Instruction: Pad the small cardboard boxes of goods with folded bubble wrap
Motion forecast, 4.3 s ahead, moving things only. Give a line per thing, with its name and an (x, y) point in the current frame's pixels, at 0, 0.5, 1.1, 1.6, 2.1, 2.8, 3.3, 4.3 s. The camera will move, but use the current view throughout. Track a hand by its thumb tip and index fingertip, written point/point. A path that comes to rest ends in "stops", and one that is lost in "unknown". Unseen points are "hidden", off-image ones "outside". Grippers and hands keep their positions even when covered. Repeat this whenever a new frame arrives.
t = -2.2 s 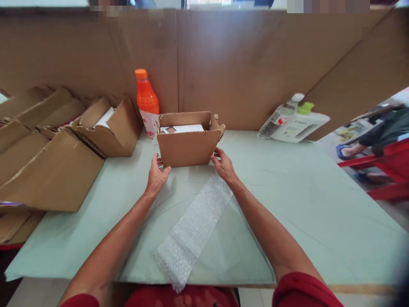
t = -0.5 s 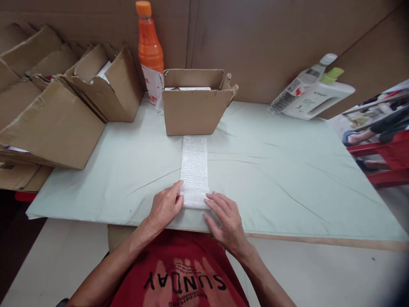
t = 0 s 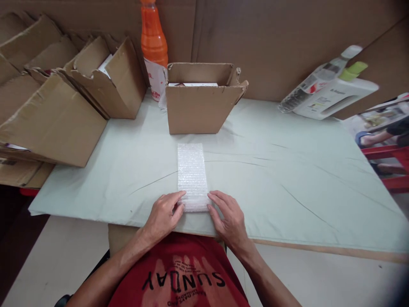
small open cardboard box with white carton: (201, 100) (201, 100) (201, 100) (201, 100) (201, 100) (201, 100) (209, 103) (194, 135)
long bubble wrap strip: (192, 178) (189, 184) (190, 190) (194, 191) (185, 191) (216, 176) (240, 88) (223, 116)
left hand: (182, 203)/(187, 193) (179, 205)/(185, 193) (178, 198)/(181, 187) (178, 191)/(182, 180) (186, 197)/(178, 173) (193, 178)/(199, 156) (184, 108)/(201, 94) (164, 160)/(155, 146)
right hand: (212, 205)/(206, 197) (203, 209)/(198, 198) (200, 210)/(197, 199) (200, 201)/(199, 189) (200, 203)/(202, 186) (233, 172)/(232, 169) (253, 75)/(250, 72) (225, 149)/(224, 132)

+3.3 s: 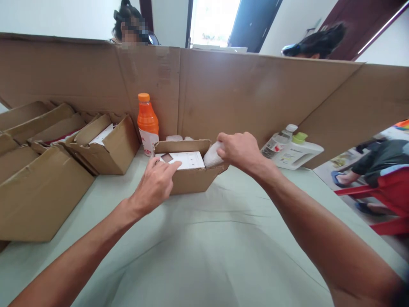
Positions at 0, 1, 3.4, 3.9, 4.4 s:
small open cardboard box with white carton: (189, 169) (178, 194) hidden hidden hidden
long bubble wrap strip: (213, 154) (203, 177) hidden hidden hidden
small open cardboard box with white carton: (107, 145) (107, 145) (107, 145) (108, 143) (112, 214)
left hand: (165, 176)/(180, 165) (144, 230)/(136, 210) unknown
right hand: (221, 148)/(219, 145) (208, 212)/(206, 192) unknown

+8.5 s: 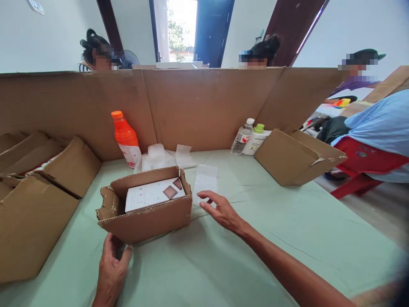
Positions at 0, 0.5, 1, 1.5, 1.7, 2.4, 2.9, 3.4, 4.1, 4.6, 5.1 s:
small open cardboard box with white carton: (147, 206) (151, 179) stops
short bubble wrap sheet: (206, 183) (206, 183) (206, 183) (206, 183) (206, 183) (204, 183) (197, 232) (188, 237) (183, 236) (186, 230) (188, 228)
short bubble wrap sheet: (185, 156) (185, 156) (185, 152) (193, 231) (193, 231) (192, 260) (186, 281) (186, 288) (185, 292) (188, 252) (187, 246)
left hand: (132, 242)/(120, 230) (141, 204)/(125, 194) (138, 205)/(122, 196) (137, 241)/(127, 222) (161, 262)/(163, 241) outside/(185, 292) outside/(184, 291) outside/(183, 294) outside/(183, 296) (173, 266)/(182, 262) (177, 265)/(179, 238)
right hand: (202, 201)/(197, 197) (188, 179)/(180, 176) (193, 157)/(190, 157) (209, 246)/(203, 237) (205, 238)/(202, 228) (213, 197)/(208, 195) (207, 259)/(194, 263) (206, 264)/(191, 272) (200, 269)/(188, 271) (211, 262)/(201, 251) (197, 265)/(185, 258)

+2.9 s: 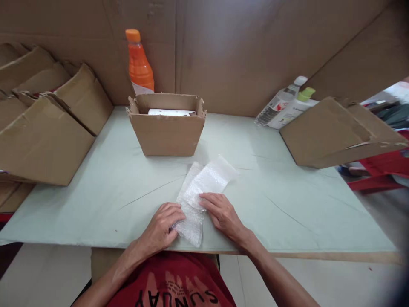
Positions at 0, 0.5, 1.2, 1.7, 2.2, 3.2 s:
short bubble wrap sheet: (210, 182) (200, 183) (195, 182) (200, 177) (202, 177) (195, 191)
short bubble wrap sheet: (190, 215) (188, 219) (187, 221) (195, 196) (195, 192) (195, 197)
left hand: (170, 227)/(187, 220) (170, 228)/(186, 222) (171, 228)/(186, 223) (180, 203)/(188, 202) (184, 203)/(190, 184) (184, 196)/(186, 186)
right hand: (211, 205)/(199, 205) (209, 208)/(195, 210) (203, 211)/(192, 209) (216, 207)/(209, 197) (200, 207)/(191, 201) (203, 208)/(200, 198)

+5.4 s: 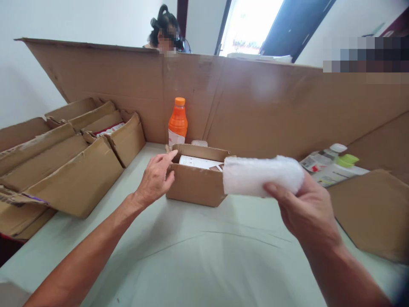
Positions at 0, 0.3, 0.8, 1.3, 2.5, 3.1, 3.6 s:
small open cardboard box with white carton: (198, 177) (202, 190) (194, 189) stops
short bubble wrap sheet: (262, 177) (214, 164) (175, 172) (173, 169) (166, 181) (168, 177) (171, 180)
short bubble wrap sheet: (262, 177) (214, 164) (175, 172) (173, 169) (166, 181) (168, 177) (171, 180)
left hand: (171, 171)/(179, 154) (175, 210)/(187, 200) (164, 210)/(171, 203) (168, 192)/(168, 194) (162, 196)/(166, 196) (152, 207)/(147, 189) (162, 210)/(158, 189)
right hand: (263, 175)/(264, 159) (218, 162)/(221, 155) (182, 172)/(183, 167) (176, 171)/(184, 166) (169, 187)/(179, 187) (174, 181)/(177, 178) (192, 172)/(192, 170)

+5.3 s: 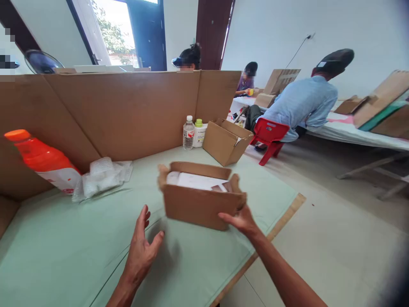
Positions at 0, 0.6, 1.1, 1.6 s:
small open cardboard box with white carton: (200, 196) (270, 169) hidden hidden
left hand: (158, 228)/(145, 207) (166, 242)/(168, 230) (133, 261)/(139, 240) outside
right hand: (219, 213)/(226, 187) (272, 183)/(293, 173) (176, 246)/(168, 235) (147, 268)/(137, 264)

